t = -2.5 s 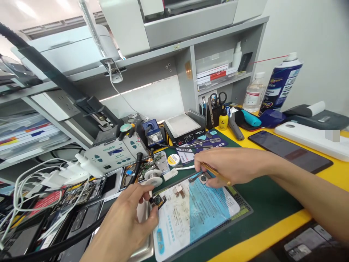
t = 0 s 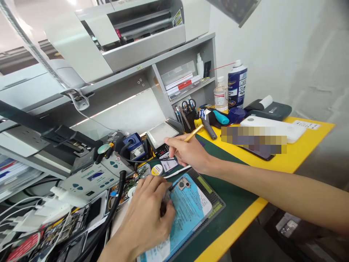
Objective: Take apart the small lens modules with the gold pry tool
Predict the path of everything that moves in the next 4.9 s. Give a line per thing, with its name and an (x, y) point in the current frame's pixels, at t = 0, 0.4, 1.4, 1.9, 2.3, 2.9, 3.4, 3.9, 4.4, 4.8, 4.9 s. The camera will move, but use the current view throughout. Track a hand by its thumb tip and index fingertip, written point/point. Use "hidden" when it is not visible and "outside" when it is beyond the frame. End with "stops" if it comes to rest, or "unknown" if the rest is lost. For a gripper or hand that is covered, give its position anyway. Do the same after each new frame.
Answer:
gold pry tool: (187, 138) (188, 139) (190, 133) (191, 134) (190, 134) (191, 132) (188, 137) (183, 155) (169, 150) (163, 164) (161, 164)
left hand: (167, 199)/(174, 189) (169, 201)/(173, 199) (181, 189)/(181, 183) (181, 188)/(180, 184) (182, 188)/(181, 184) (180, 189)/(180, 182) (139, 203)/(146, 209) (133, 236)/(129, 250) (76, 207)/(121, 178) (87, 204)/(134, 175) (87, 205)/(133, 175)
right hand: (164, 139)/(171, 155) (164, 141)/(170, 157) (171, 134)/(174, 148) (170, 134)/(173, 150) (171, 134)/(174, 150) (173, 132)/(175, 147) (165, 138)/(172, 155) (156, 157)/(165, 166) (152, 162)/(151, 163) (153, 172)/(165, 187) (153, 175)/(167, 190)

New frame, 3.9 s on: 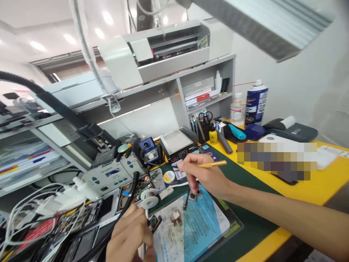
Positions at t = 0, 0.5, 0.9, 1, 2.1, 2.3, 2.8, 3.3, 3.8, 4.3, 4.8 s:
gold pry tool: (204, 166) (190, 159) (185, 171) (182, 171) (169, 198) (168, 194) (169, 189) (168, 181) (175, 171) (184, 161) (181, 188)
left hand: (150, 239)/(147, 252) (105, 199)/(143, 179) (116, 198)/(152, 178) (116, 199)/(152, 177) (111, 196)/(149, 176) (110, 196)/(148, 177) (109, 197)/(147, 177) (114, 196)/(152, 178) (111, 199)/(148, 179) stops
right hand: (178, 164)/(185, 174) (174, 168)/(171, 169) (176, 177)/(185, 195) (175, 181)/(186, 198) (173, 201)/(189, 209) (173, 198)/(187, 207) (172, 195)/(186, 204) (173, 187)/(184, 196) (173, 172)/(166, 174) (186, 158)/(167, 166) (168, 184)/(185, 204)

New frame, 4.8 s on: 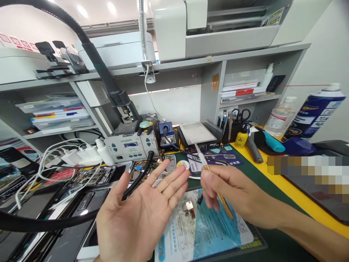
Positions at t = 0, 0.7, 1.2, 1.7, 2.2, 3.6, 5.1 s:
gold pry tool: (213, 182) (190, 192) (190, 194) (190, 191) (192, 189) (195, 196) (185, 207)
left hand: (138, 169)/(168, 161) (140, 172)/(173, 162) (140, 173)/(174, 164) (142, 170)/(173, 164) (138, 170)/(171, 161) (120, 173)/(160, 156) (122, 171)/(160, 157)
right hand: (200, 173)/(213, 201) (191, 189)/(195, 214) (191, 191)/(196, 218) (192, 191)/(196, 210) (192, 187)/(203, 206) (190, 198)/(204, 213) (183, 211)/(206, 227)

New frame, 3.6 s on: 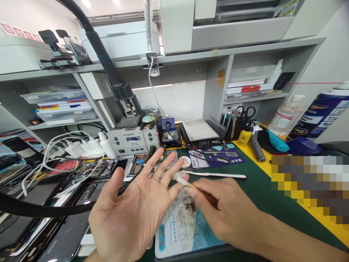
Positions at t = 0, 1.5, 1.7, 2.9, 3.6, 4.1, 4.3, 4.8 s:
gold pry tool: (196, 190) (187, 201) (192, 188) (192, 196) (205, 176) (186, 235) (188, 230) (197, 202)
left hand: (123, 164)/(162, 150) (125, 162)/(163, 151) (126, 161)/(162, 150) (111, 136)/(146, 130) (133, 140)/(163, 127) (139, 140)/(181, 122) (133, 141)/(179, 121) (108, 156)/(175, 126)
right hand: (192, 192)/(206, 207) (184, 205)/(207, 221) (189, 192)/(208, 209) (188, 198)/(188, 208) (204, 178)/(197, 183) (192, 249)/(203, 254) (193, 238)/(204, 244) (197, 212)/(215, 223)

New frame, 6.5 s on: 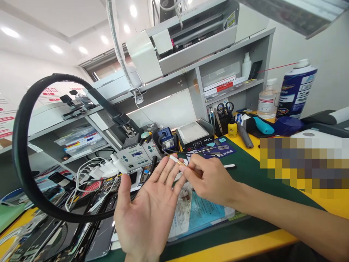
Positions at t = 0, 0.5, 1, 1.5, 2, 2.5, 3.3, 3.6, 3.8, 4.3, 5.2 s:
gold pry tool: (184, 166) (179, 179) (182, 172) (177, 179) (179, 176) (182, 167) (180, 183) (185, 173) (184, 175) (182, 174) (195, 149)
left hand: (130, 172)/(165, 158) (145, 170)/(175, 160) (147, 171)/(173, 158) (148, 171)/(176, 160) (141, 176)/(174, 163) (128, 185)/(170, 168) (170, 179)/(175, 178) (171, 178)/(173, 174) (167, 176)/(169, 172) (166, 180)/(169, 176) (165, 173)/(165, 180)
right hand: (185, 169)/(196, 176) (178, 182)/(187, 188) (182, 173)/(189, 180) (177, 183)/(185, 188) (181, 178)/(184, 184) (183, 169)/(196, 181) (180, 187)/(188, 195) (184, 176)/(191, 184) (184, 178)/(193, 187) (183, 178)/(194, 186) (191, 148)/(186, 145)

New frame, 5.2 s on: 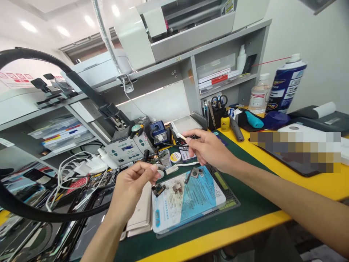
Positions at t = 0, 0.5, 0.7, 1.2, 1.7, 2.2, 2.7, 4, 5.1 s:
gold pry tool: (189, 141) (197, 124) (185, 143) (185, 159) (184, 160) (193, 144) (189, 150) (187, 155) (186, 157)
left hand: (158, 166)/(157, 173) (168, 196)/(182, 191) (164, 199)/(177, 193) (160, 198)/(174, 189) (160, 202)/(177, 192) (161, 199)/(177, 191) (162, 201)/(178, 193) (168, 200)/(179, 203) (169, 201)/(179, 203)
right hand: (185, 140)/(180, 137) (200, 134)/(185, 131) (183, 147)/(180, 152) (174, 163)/(185, 169) (174, 164)/(186, 174) (185, 144)/(191, 154) (178, 153)/(185, 163) (179, 161)/(186, 172) (179, 163)/(187, 172)

